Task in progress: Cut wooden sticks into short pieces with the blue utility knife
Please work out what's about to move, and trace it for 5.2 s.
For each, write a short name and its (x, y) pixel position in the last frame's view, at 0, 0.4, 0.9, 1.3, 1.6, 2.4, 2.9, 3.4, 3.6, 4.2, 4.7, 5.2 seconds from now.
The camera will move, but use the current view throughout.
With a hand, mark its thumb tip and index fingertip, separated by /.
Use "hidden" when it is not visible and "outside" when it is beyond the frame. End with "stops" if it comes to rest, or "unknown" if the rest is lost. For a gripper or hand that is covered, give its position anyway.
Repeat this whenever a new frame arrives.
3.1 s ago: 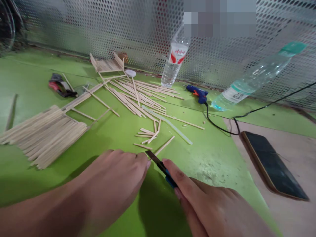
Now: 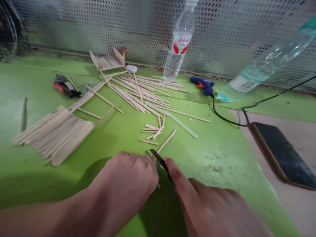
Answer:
blue utility knife: (169, 175) (177, 178) (222, 145) (218, 153) (216, 158) (254, 186) stops
wooden stick: (165, 144) (179, 146) stops
bunch of short wooden stick pieces: (153, 130) (153, 130) (153, 130) (153, 130) (153, 130) (157, 135) (152, 136) (151, 137) (153, 137) (151, 136) (150, 139) (149, 145)
left hand: (133, 174)/(140, 177) (133, 175)/(139, 176) (151, 137)/(152, 137) (156, 144)/(159, 133) (157, 142)/(158, 134) (150, 136)/(155, 138) (147, 140)/(150, 142) (148, 139)/(153, 141) (147, 139)/(152, 141) (141, 136)/(144, 142) (133, 138)/(147, 138) (130, 143)/(147, 140)
right hand: (198, 205)/(169, 161) (185, 191)/(165, 156) (205, 147)/(202, 115) (201, 146)/(193, 118) (210, 155)/(197, 137) (167, 133)/(166, 136) (164, 137)/(152, 129) (162, 137)/(152, 131) (159, 139)/(154, 134) (154, 135)/(152, 135) (157, 138)/(153, 137) (160, 145)/(154, 142)

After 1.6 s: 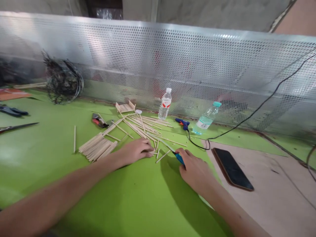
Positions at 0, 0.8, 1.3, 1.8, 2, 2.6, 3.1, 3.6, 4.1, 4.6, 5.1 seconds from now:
blue utility knife: (180, 159) (195, 169) stops
bunch of short wooden stick pieces: (155, 149) (154, 152) (151, 152) (150, 152) (151, 152) (150, 152) (149, 154) (149, 157) (150, 156) (150, 155) (151, 153)
left hand: (153, 155)/(154, 152) (149, 153)/(152, 156) (148, 154)/(149, 157) (148, 154)/(151, 157) (148, 154)/(150, 156) (144, 152)/(145, 156) (139, 154)/(147, 155) (138, 155)/(148, 156) (141, 153)/(148, 157) (143, 155)/(147, 160) (146, 156)/(149, 161)
right hand: (185, 165)/(178, 155) (159, 151)/(159, 154) (158, 153)/(151, 149) (157, 154)/(151, 150) (155, 154)/(152, 151) (152, 153)/(150, 153) (154, 155)/(151, 154) (155, 159)/(151, 158) (155, 161)/(153, 160) (154, 157)/(153, 158) (156, 156)/(153, 158)

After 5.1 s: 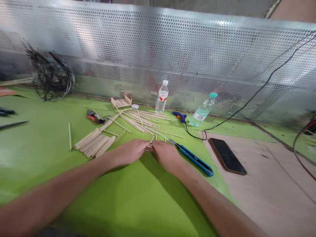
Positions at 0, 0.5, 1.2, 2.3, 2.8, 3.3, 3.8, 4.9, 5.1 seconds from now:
bunch of short wooden stick pieces: (151, 146) (152, 140) (154, 137) (152, 137) (151, 137) (151, 137) (152, 140) (149, 146) (149, 146)
left hand: (145, 149)/(148, 153) (152, 136)/(152, 146) (157, 135)/(162, 138) (156, 136)/(159, 141) (152, 133)/(153, 142) (154, 134)/(150, 145) (157, 142)/(153, 152) (157, 150)/(153, 148) (154, 154)/(154, 147)
right hand: (155, 149)/(153, 151) (159, 141)/(159, 146) (151, 139)/(149, 145) (150, 140)/(152, 151) (147, 143)/(145, 144) (157, 137)/(155, 133) (155, 142)/(147, 136) (155, 146)/(144, 139) (152, 149)/(144, 144)

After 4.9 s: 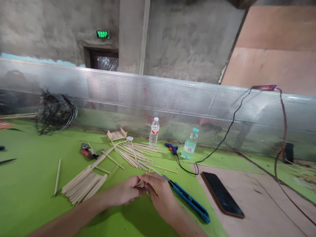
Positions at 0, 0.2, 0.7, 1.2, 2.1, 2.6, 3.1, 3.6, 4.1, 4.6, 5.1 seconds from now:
bunch of short wooden stick pieces: (141, 184) (140, 185) (140, 190) (141, 191) (145, 180) (147, 179) (148, 181) (144, 179) (145, 175) (156, 168) (153, 173)
left hand: (149, 190)/(145, 188) (146, 195)/(146, 186) (143, 198)/(146, 187) unknown
right hand: (147, 184)/(136, 177) (144, 189)/(135, 183) (138, 194)/(137, 188) (141, 195)/(134, 192) (145, 182)/(147, 176) (151, 179)/(151, 174) (150, 181)/(151, 176) (147, 180)/(149, 176) (147, 176)/(148, 172) (158, 167)/(159, 167) (155, 173)/(156, 172)

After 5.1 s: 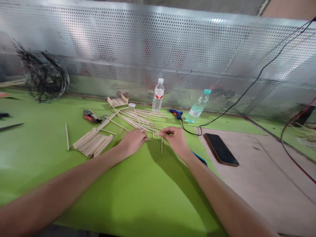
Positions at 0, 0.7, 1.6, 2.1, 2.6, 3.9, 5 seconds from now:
bunch of short wooden stick pieces: (157, 134) (152, 137) (153, 140) (149, 137) (140, 131) (145, 136) (151, 145)
left hand: (146, 139)/(147, 142) (151, 136)/(151, 138) (153, 139)/(152, 142) (149, 132)/(147, 139) (139, 125)/(138, 133) (145, 130)/(142, 138) (151, 135)/(152, 140)
right hand: (159, 133)/(160, 133) (154, 138)/(156, 136) (155, 140)/(159, 138) (145, 137)/(152, 140) (153, 140)/(150, 137) (151, 138)/(153, 138) (153, 130)/(149, 139)

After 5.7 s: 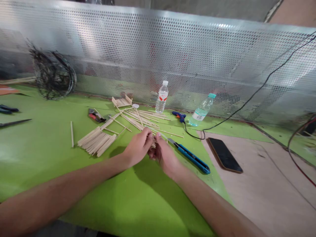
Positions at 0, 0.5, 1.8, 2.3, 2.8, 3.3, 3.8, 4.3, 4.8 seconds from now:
bunch of short wooden stick pieces: (153, 143) (154, 145) (142, 151) (139, 141) (141, 147) (135, 133) (140, 138) (141, 140) (142, 142)
left hand: (153, 136)/(152, 140) (155, 139)/(153, 142) (153, 143)/(165, 134) (153, 134)/(166, 138) (159, 151)/(166, 132) (147, 127)/(156, 127) (149, 139)/(138, 146) (146, 144)/(142, 141) (149, 151)/(147, 138)
right hand: (156, 132)/(152, 144) (154, 134)/(157, 144) (148, 142)/(149, 152) (143, 147)/(145, 153) (143, 152)/(147, 160) (165, 140)/(165, 143) (167, 148)/(171, 152) (168, 149)/(168, 152) (166, 148)/(166, 152)

